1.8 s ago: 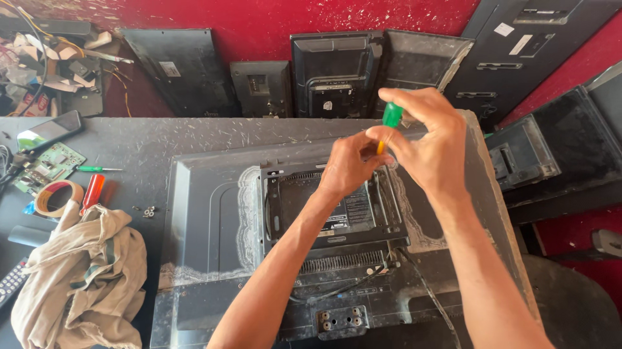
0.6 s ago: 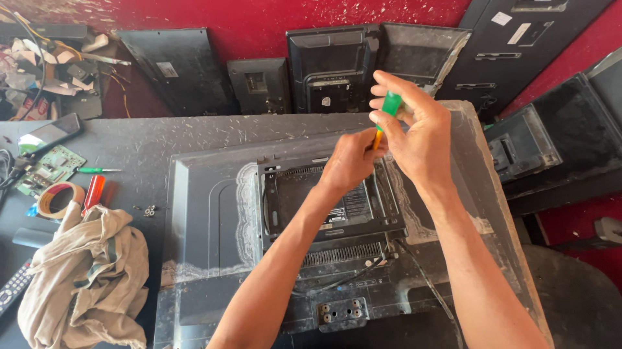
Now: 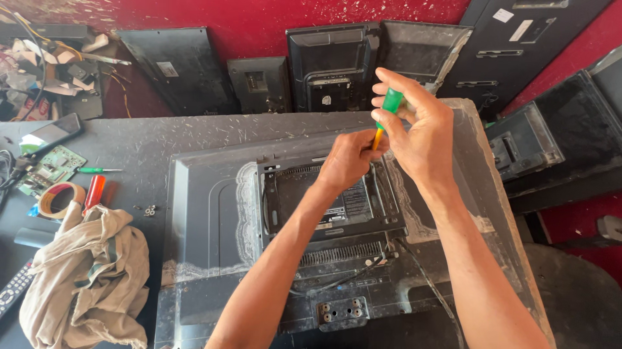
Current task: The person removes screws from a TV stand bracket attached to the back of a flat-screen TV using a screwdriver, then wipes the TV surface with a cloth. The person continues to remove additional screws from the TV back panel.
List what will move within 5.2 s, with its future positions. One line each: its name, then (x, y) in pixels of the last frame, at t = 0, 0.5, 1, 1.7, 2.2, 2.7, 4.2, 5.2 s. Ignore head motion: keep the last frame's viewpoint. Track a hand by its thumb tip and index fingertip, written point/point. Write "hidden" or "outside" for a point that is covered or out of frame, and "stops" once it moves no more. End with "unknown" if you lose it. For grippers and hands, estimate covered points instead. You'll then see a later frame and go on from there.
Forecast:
green-handled screwdriver with yellow shaft: (382, 127) (383, 127) (390, 130) (460, 185) (433, 196) (427, 196) (447, 200) (447, 200)
metal TV mounting bracket: (328, 204) (328, 204) (328, 204) (328, 204) (328, 204) (328, 204) (328, 208) (551, 119)
left hand: (382, 154)/(381, 142) (386, 156)/(374, 145) (356, 167)/(368, 149) (361, 171)/(359, 172) (361, 172)/(361, 172) (360, 168)/(362, 168) (158, 218)/(147, 210) (204, 253)/(201, 242)
right hand: (376, 112)/(380, 70) (377, 112)/(384, 68) (388, 108)/(395, 67) (489, 180)/(507, 187) (452, 221)/(458, 221) (451, 226)/(451, 223) (351, 258)/(352, 222) (592, 196)/(514, 175)

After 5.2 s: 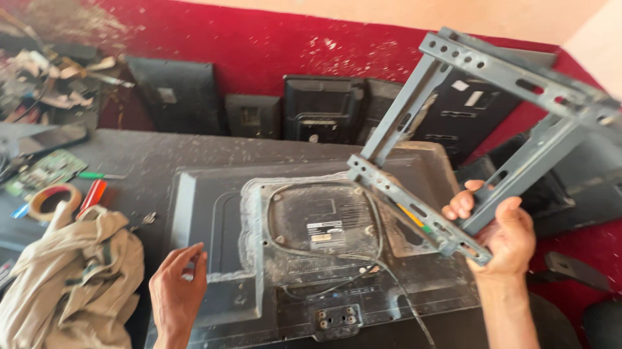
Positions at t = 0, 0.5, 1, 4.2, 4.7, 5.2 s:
metal TV mounting bracket: (491, 145) (516, 197) (530, 269) hidden hidden hidden
left hand: (203, 255)/(200, 244) (240, 260)/(240, 248) (443, 245)/(429, 203) outside outside outside
right hand: (522, 202)/(470, 190) (553, 258)/(503, 230) (583, 346)/(525, 304) outside outside (417, 327)/(422, 311)

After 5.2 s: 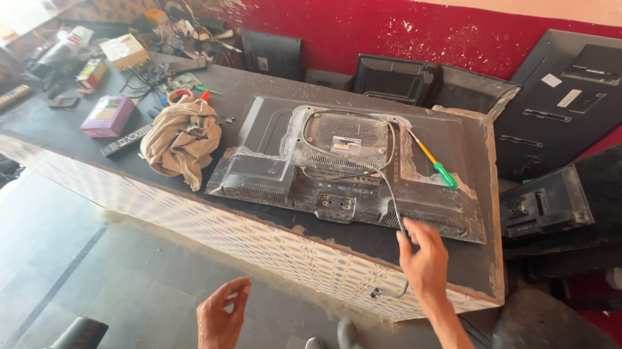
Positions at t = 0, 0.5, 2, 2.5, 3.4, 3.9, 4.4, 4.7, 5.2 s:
green-handled screwdriver with yellow shaft: (431, 159) (431, 159) (431, 159) (428, 152) (463, 155) (466, 152) (471, 151) (504, 149) (522, 169)
beige cloth: (182, 139) (182, 139) (215, 56) (327, 149) (334, 123) (246, 144) (307, 142) (398, 155) (403, 118)
grey TV power cable: (385, 178) (380, 175) (386, 193) (381, 216) stops
left hand: (247, 288)/(246, 278) (280, 218)/(280, 208) (200, 77)/(191, 48) (346, 179)/(360, 152) (344, 125)/(347, 105) (253, 151)/(250, 147) (330, 159)/(329, 144) (424, 184)/(425, 178) (421, 126)/(433, 109)
right hand: (401, 236)/(408, 223) (365, 176)/(381, 154) (370, 257)/(365, 253) (433, 168)/(440, 153) (462, 179)/(468, 170) (462, 178)/(468, 171) (466, 177)/(474, 168) (483, 181)/(496, 171) (499, 203)/(513, 195)

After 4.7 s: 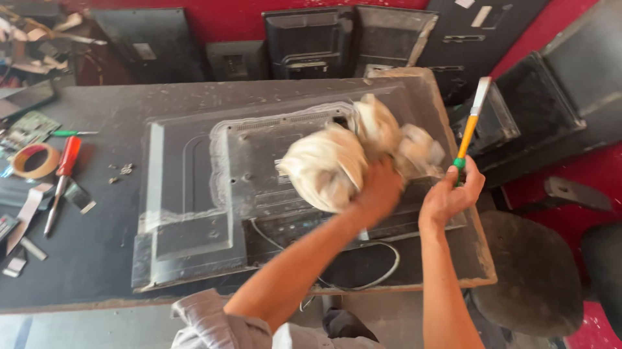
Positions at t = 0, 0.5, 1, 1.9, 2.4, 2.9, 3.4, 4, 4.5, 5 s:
green-handled screwdriver with yellow shaft: (468, 134) (504, 169) (344, 179) (116, 193) (94, 203) stops
beige cloth: (355, 155) (350, 115) (174, 74) outside stops
red-handled screwdriver: (62, 182) (62, 182) (62, 182) (62, 182) (58, 178) (34, 173) (113, 206) (106, 210) (107, 209) (115, 201)
left hand: (393, 184)/(391, 176) (372, 120)/(380, 96) (188, 135)/(169, 75) (28, 197)/outside (50, 193)/(45, 192) (27, 193)/(24, 188) (120, 226)/(119, 222) (119, 225)/(120, 219) stops
right hand: (453, 171)/(465, 159) (486, 209)/(498, 198) unknown

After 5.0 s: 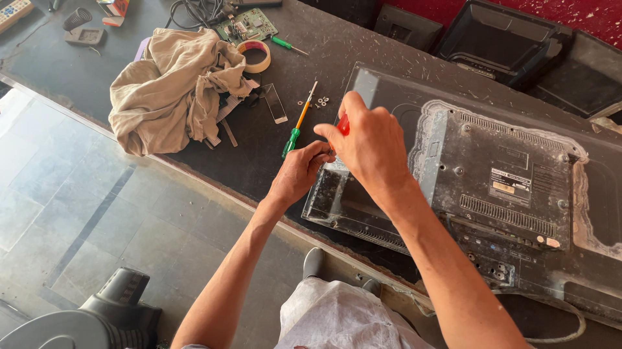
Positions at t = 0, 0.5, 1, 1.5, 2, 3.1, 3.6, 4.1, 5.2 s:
beige cloth: (177, 90) (177, 90) (177, 90) (177, 90) (177, 90) (177, 90) (237, 98) (310, 100) (231, 105)
red-handled screwdriver: (341, 132) (331, 143) (346, 145) (332, 145) (336, 146) (329, 144) (337, 138) (335, 139) (326, 142)
left hand: (324, 153)/(330, 149) (328, 154)/(334, 152) (339, 157)/(338, 150) (335, 157)/(334, 150) (340, 157)/(338, 152) (262, 124)/(249, 101) (252, 110)/(260, 94) (350, 134)/(354, 126) (331, 152)/(335, 147)
right hand: (318, 127)/(346, 119) (324, 139)/(332, 133) (350, 143)/(347, 138) (341, 141)/(344, 132) (333, 140)/(343, 132) (324, 138)/(346, 139) (332, 128)/(350, 133) (331, 128)/(348, 131) (330, 138)/(328, 130)

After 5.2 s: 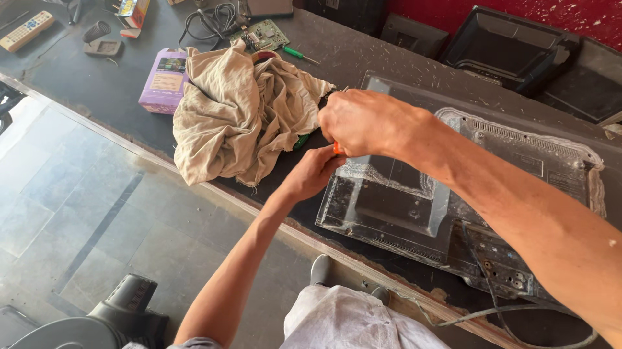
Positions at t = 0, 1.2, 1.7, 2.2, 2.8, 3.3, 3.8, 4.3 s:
red-handled screwdriver: (338, 149) (341, 152) (346, 146) (346, 144) (343, 141) (345, 139) (352, 150) (347, 149)
left hand: (343, 160)/(347, 154) (345, 159)/(346, 156) (351, 161)/(343, 156) (344, 162)/(347, 155) (345, 163)/(343, 157) (349, 168)/(334, 160) (339, 176)/(338, 163) (330, 180)/(335, 170)
right hand: (345, 146)/(342, 138) (340, 144)/(367, 139) (340, 134)/(362, 138) (338, 135)/(347, 128) (340, 138)/(346, 122) (330, 129)/(336, 82) (333, 153)/(341, 131) (335, 154)/(343, 129)

